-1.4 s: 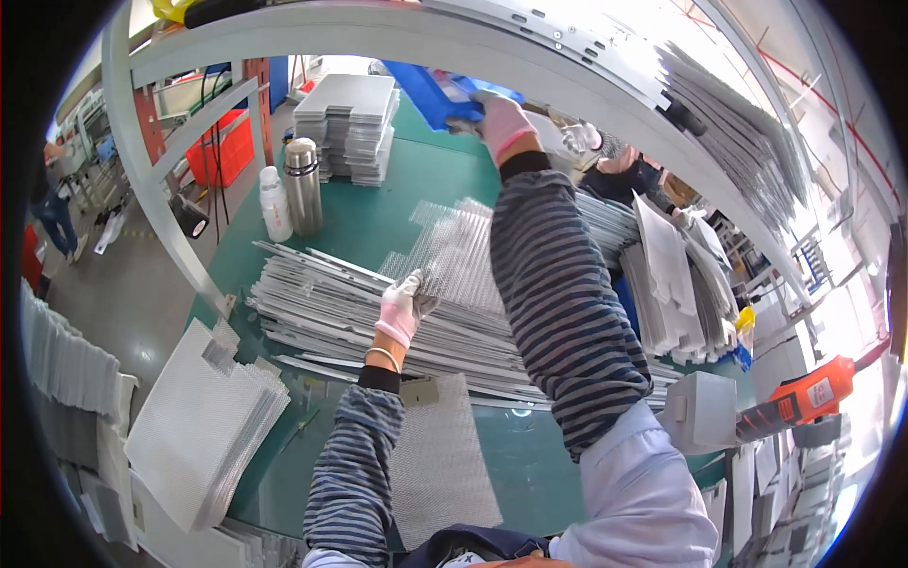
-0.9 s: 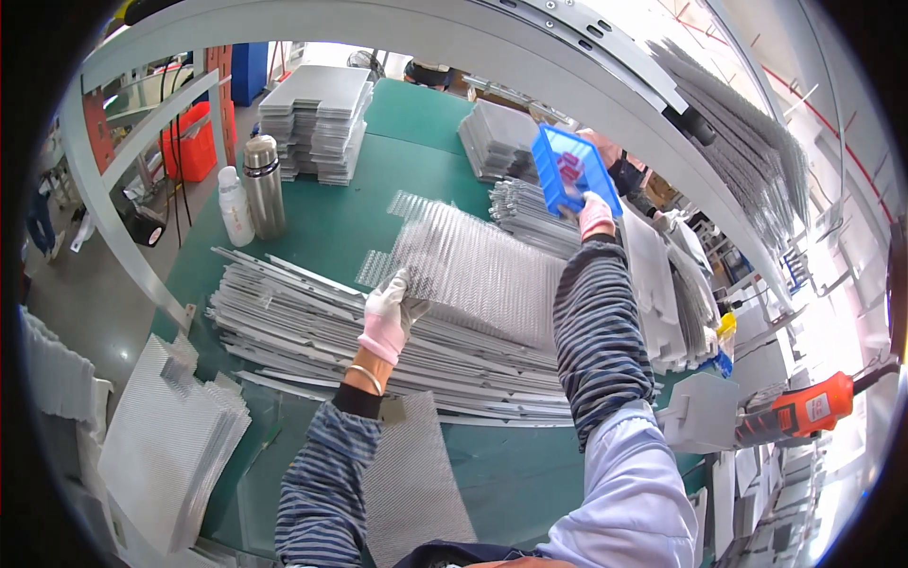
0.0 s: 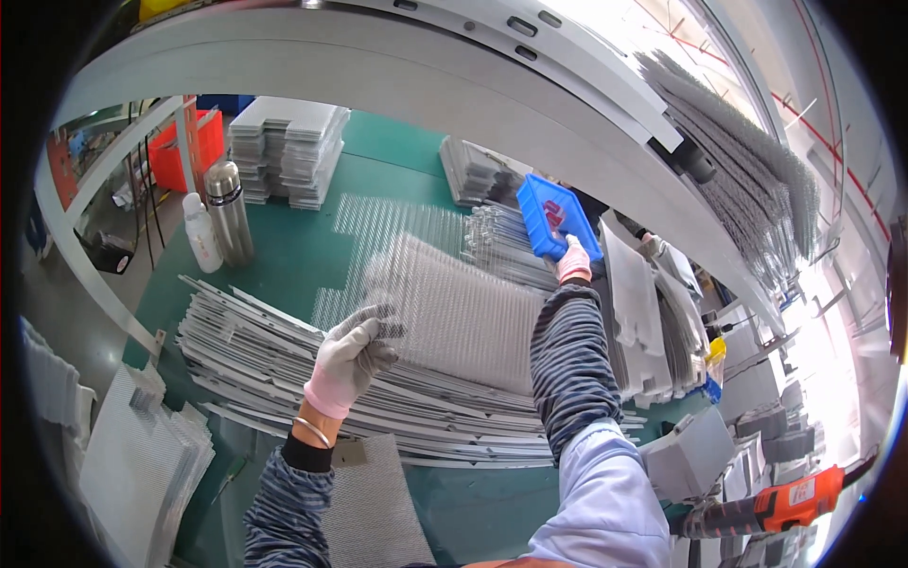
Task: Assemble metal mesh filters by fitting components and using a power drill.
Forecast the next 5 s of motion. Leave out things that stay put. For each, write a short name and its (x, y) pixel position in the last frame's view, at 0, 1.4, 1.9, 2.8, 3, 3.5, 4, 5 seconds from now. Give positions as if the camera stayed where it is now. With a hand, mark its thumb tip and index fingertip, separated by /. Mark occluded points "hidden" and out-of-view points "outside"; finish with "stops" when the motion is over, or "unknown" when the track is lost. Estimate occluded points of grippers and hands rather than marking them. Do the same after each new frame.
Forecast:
thin see-through mesh sheet: (390, 267) (376, 492) hidden hidden hidden hidden hidden hidden
metal mesh filter panel: (375, 508) (375, 508) (378, 509) outside outside outside outside outside
small beige plate: (349, 453) (349, 453) (349, 453) (417, 515) (413, 523) (422, 508) (418, 511) outside
long metal frame strip: hidden hidden (449, 450) (449, 450) (449, 450) (471, 427) (471, 435) (393, 531)
left hand: (378, 318)/(394, 314) (388, 398)/(394, 393) (359, 555)/(338, 533) (399, 565)/(388, 534) (361, 532)/(348, 512) (377, 519)/(385, 515) (393, 535)/(398, 520) outside
right hand: (588, 235)/(576, 238) (521, 261)/(518, 251) (424, 546)/(426, 520) (419, 535)/(420, 508) (420, 545)/(418, 522) (550, 457)/(549, 449) (536, 460)/(538, 447) outside

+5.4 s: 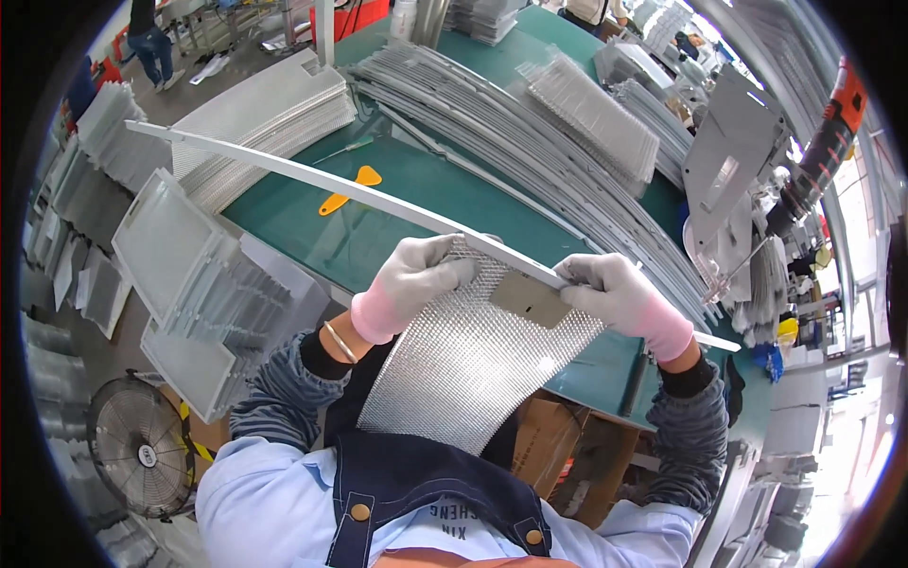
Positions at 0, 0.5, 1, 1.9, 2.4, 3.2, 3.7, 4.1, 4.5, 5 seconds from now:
metal mesh filter panel: (471, 348) (495, 369) (501, 385) (503, 385) (518, 337) (467, 104) (412, 34) (462, 356) (437, 382) (440, 404)
small beige plate: (531, 300) (533, 318) (550, 326) (571, 333) (579, 274) outside outside (347, 317) (334, 348) hidden
long metal frame strip: (461, 233) (485, 270) (504, 253) (532, 261) (548, 217) outside outside (341, 294) (466, 318) (515, 364)
left hand: (471, 266)/(490, 249) (459, 276)/(479, 240) (503, 276)/(518, 247) (522, 295)/(494, 291) (423, 347)/(422, 342) (333, 165)/(368, 153) (306, 114)/(348, 104) (383, 488)/(383, 494) (402, 313)/(392, 291) (509, 378)/(505, 364)
right hand: (566, 295)/(554, 281) (606, 342)/(596, 330) (569, 345)/(572, 278) (584, 323)/(575, 281) (597, 279)/(592, 261) outside (559, 182)/(532, 168) (589, 385)/(576, 367) (542, 380)/(522, 368) (538, 391)/(526, 373)

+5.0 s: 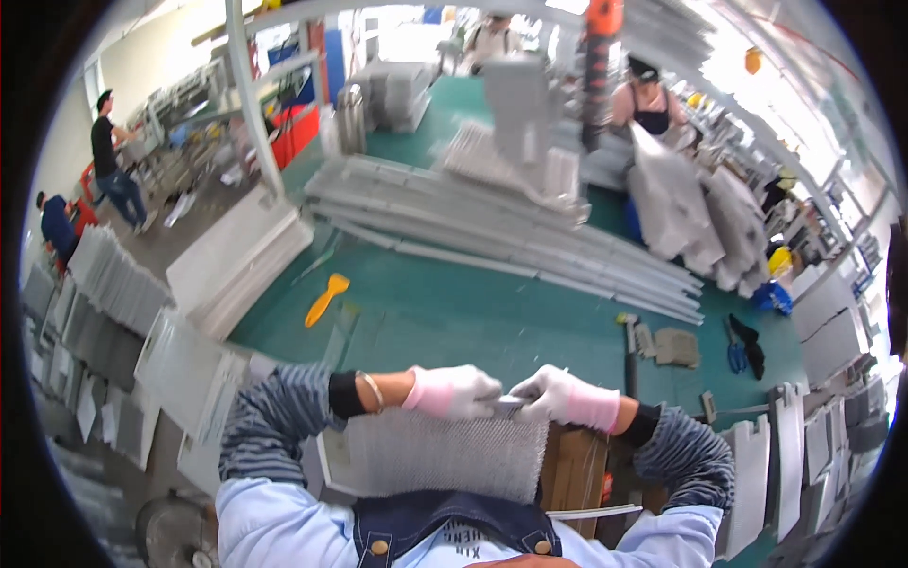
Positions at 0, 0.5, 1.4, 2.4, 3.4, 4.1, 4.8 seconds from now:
metal mesh filter panel: (437, 452) (438, 453) (478, 403) (472, 454) (528, 313) (448, 410) (479, 420)
long metal frame strip: (504, 405) (381, 380) (570, 363) (410, 376) (617, 331) (496, 461) (526, 336)
left hand: (492, 415)/(487, 405) (501, 410)/(494, 390) (464, 373)/(456, 362) (390, 375)/(388, 317) (408, 270)/(386, 237) (368, 320)/(352, 256) (493, 356)/(490, 343)
right hand: (519, 418)/(509, 408) (530, 421)/(532, 410) (476, 501)/(482, 492) (464, 403)/(459, 390) (548, 373)/(545, 349) (491, 353)/(506, 366) (524, 377)/(555, 335)

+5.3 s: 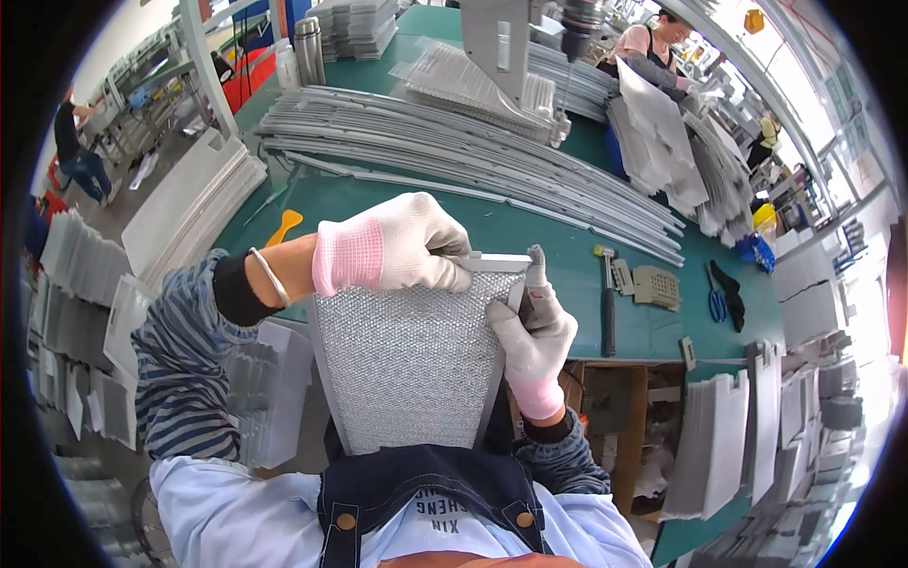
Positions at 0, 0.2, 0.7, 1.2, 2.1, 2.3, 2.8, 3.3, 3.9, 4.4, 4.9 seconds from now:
blue plastic parts bin: hidden hidden hidden hidden (594, 3) (594, 3) (594, 3) (594, 3) outside outside (284, 31)
metal mesh filter panel: (409, 362) (421, 361) (422, 355) (422, 215) (356, 189) (349, 184) (361, 180) (306, 175) (333, 171) (333, 166) (323, 174)
long metal frame strip: (490, 263) (510, 284) (472, 267) (444, 233) (350, 165) (344, 171) (358, 171) (302, 168) (338, 159) (340, 153) (328, 162)
left hand: (466, 291)/(454, 273) (484, 308)/(471, 294) (423, 224)/(420, 157) (324, 227)/(328, 225) (467, 255)/(450, 231) (464, 258)/(445, 239) (453, 266)/(436, 241) (419, 238)/(402, 218) (424, 219)/(430, 206) (440, 226)/(425, 200) (417, 253)/(403, 218)
right hand: (492, 309)/(528, 247) (515, 309)/(554, 266) (548, 274)/(525, 271) (622, 192)/(595, 184) (581, 266)/(596, 264) (569, 257)/(582, 249) (605, 90)/(589, 98) (591, 63)/(575, 66) (507, 7)/(499, 16) (506, 25)/(491, 29) (370, 51)/(358, 57)

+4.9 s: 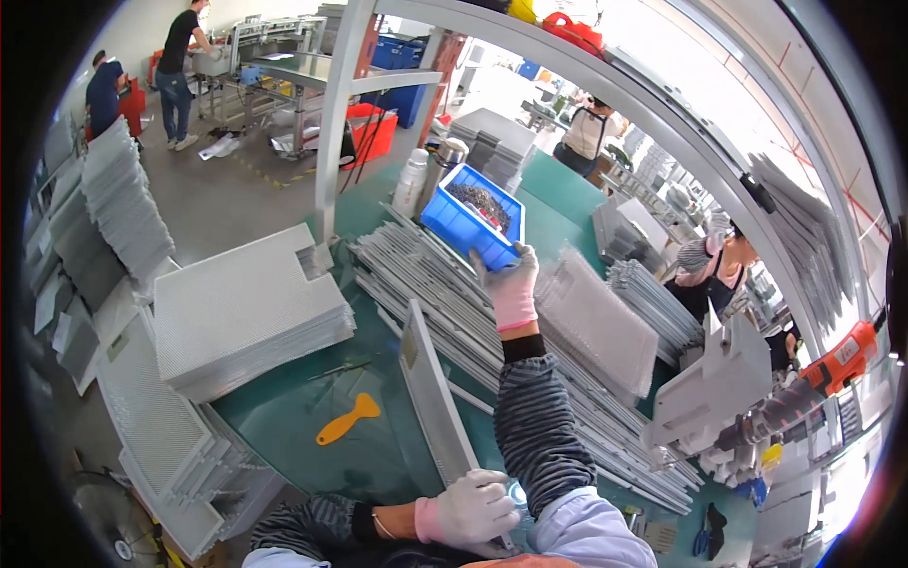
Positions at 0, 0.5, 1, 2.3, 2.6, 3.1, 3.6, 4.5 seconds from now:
blue plastic parts bin: (475, 216) (486, 228) (485, 224) (484, 256) stops
metal mesh filter panel: (437, 409) (425, 376) (399, 362) (404, 373) (433, 387) (492, 458) (481, 470) (483, 470)
small beige plate: (410, 348) (402, 319) hidden (380, 306) (403, 342) (460, 424) (447, 440) (452, 442)
long metal frame strip: (447, 398) (432, 372) (400, 356) (384, 374) (433, 373) (505, 436) (497, 449) (495, 451)
long metal frame strip: hidden hidden hidden (514, 347) (551, 374) stops
small yellow-faced hammer: (629, 523) (629, 523) (629, 523) (629, 523) (629, 523) (629, 523) (625, 519) (611, 550)
left hand: (516, 545)/(516, 513) (464, 511)/(477, 496) (448, 495)/(465, 483) (473, 495)/(473, 469) (524, 506)/(523, 481) (572, 516)/(569, 509) (563, 532)/(562, 523) (560, 533)/(558, 525)
right hand: (518, 243)/(499, 235) (510, 249)/(503, 243) (491, 227)/(480, 232) (467, 268)/(469, 267) (456, 377)/(450, 361) (572, 536)/(571, 529) (610, 518)/(622, 516) (605, 554)/(610, 534)

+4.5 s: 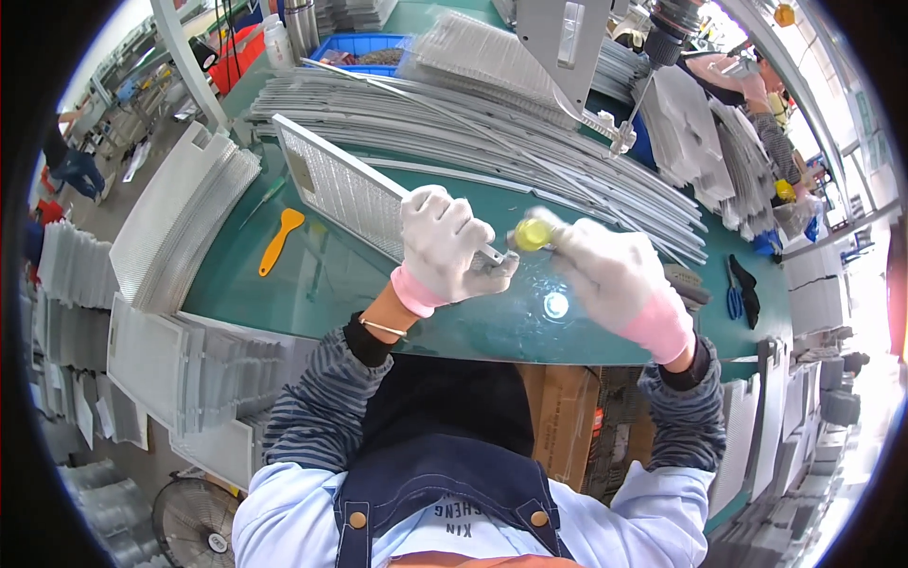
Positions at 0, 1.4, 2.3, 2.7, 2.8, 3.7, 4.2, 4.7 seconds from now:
metal mesh filter panel: (355, 192) (341, 192) (349, 194) (330, 188) (341, 188) (359, 179) (466, 312) (397, 312)
small beige plate: (301, 170) (285, 175) (287, 176) (287, 175) (288, 171) (381, 184) (467, 202) (404, 224)
long metal frame strip: (355, 165) (340, 163) (349, 160) (335, 152) (343, 156) (354, 163) (527, 314) (445, 315)
small yellow-faced hammer: (560, 248) (605, 284) hidden hidden hidden hidden hidden hidden
orange power drill with grey screw feeder: (653, 31) (642, 34) (583, 31) (534, 64) (518, 53) (631, 5) outside (599, 7)
left hand: (503, 256)/(484, 239) (504, 262)/(507, 227) (510, 263)/(510, 226) (497, 259)/(496, 233) (492, 259)/(490, 233) (481, 280)/(474, 258) (433, 380)/(410, 364) (301, 406)/(304, 396)

